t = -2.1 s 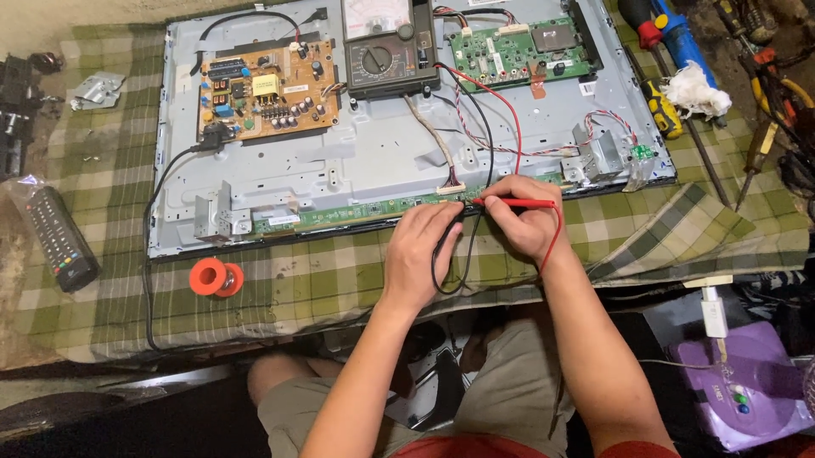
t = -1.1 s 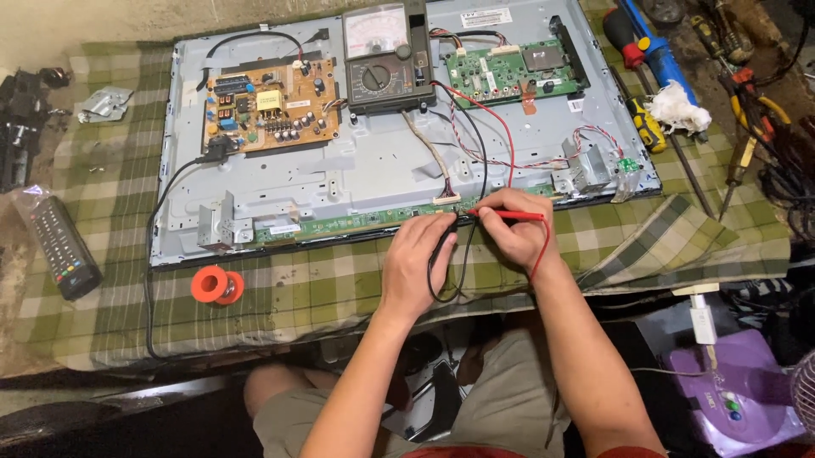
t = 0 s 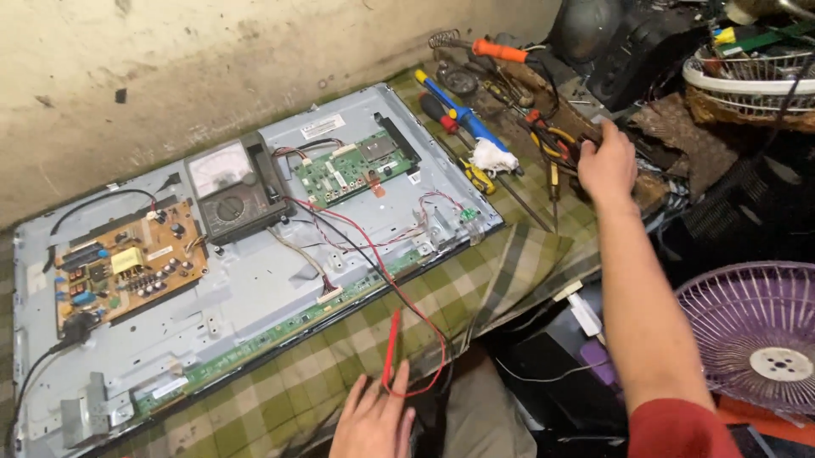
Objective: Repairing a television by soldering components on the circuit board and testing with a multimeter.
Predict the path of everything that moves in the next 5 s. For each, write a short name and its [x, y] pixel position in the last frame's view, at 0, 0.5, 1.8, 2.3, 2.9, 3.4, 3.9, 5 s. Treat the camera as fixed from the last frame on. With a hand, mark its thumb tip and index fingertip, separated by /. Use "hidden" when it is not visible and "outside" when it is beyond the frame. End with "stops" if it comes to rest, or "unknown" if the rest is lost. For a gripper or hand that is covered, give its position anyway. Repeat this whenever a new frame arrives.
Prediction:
orange and black utility knife: [553, 134] [553, 134] [548, 110] [578, 121] [544, 142] [625, 118] [431, 286] [404, 334]
left hand: [410, 407]/[406, 360] [414, 438]/[417, 408] [341, 410]/[314, 377] [334, 409]/[312, 377] [333, 405]/[314, 376] [339, 404]/[317, 374] [353, 353]/[350, 328] [316, 315]/[318, 306]
right hand: [585, 143]/[601, 125] [517, 144]/[508, 132] [551, 119]/[566, 118] [566, 136]/[565, 120] [540, 163]/[553, 139] [597, 139]/[610, 140] [438, 285]/[415, 263] [363, 328]/[371, 298]

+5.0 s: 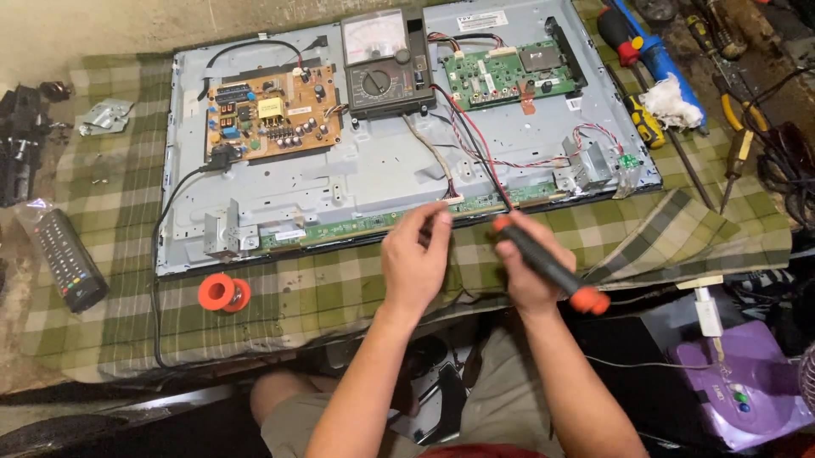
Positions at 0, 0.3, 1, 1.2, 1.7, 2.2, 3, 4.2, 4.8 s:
orange and black utility knife: [548, 263] [507, 269] [490, 267] [536, 263] [535, 253] [520, 248] stops
left hand: [450, 218]/[452, 210] [447, 227]/[432, 185] stops
right hand: [492, 246]/[508, 219] [469, 249]/[481, 226] [458, 250]/[467, 228] [492, 239]/[505, 222] [500, 244]/[510, 217] [484, 244]/[496, 221] stops

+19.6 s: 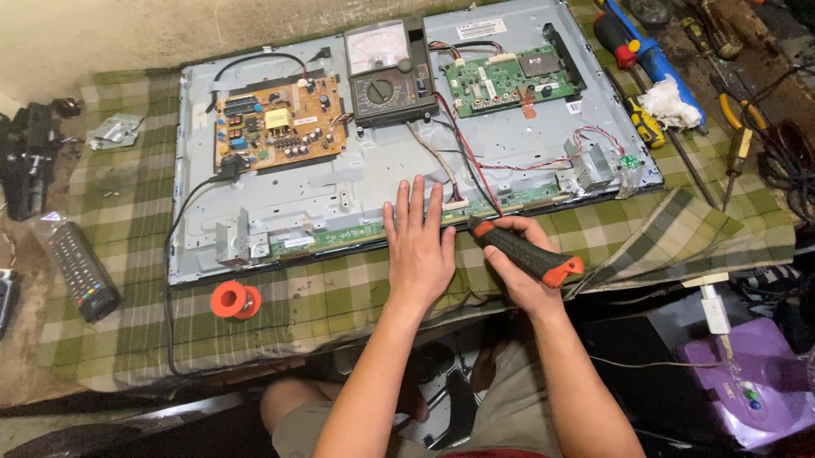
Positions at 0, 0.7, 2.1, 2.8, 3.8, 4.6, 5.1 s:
orange and black utility knife: [525, 252] [596, 331] [555, 245] [560, 251] [542, 240] [532, 239] [531, 239]
left hand: [452, 227]/[440, 186] [476, 294]/[472, 260] [442, 228]/[431, 198] [448, 241]/[446, 219] [421, 228]/[426, 225] [457, 240]/[454, 208] [456, 239]/[455, 209]
right hand: [490, 247]/[500, 224] [578, 317]/[571, 294] [511, 227]/[525, 212] [514, 249]/[544, 229] [512, 231]/[523, 204] [499, 242]/[509, 210] [496, 239]/[506, 210]

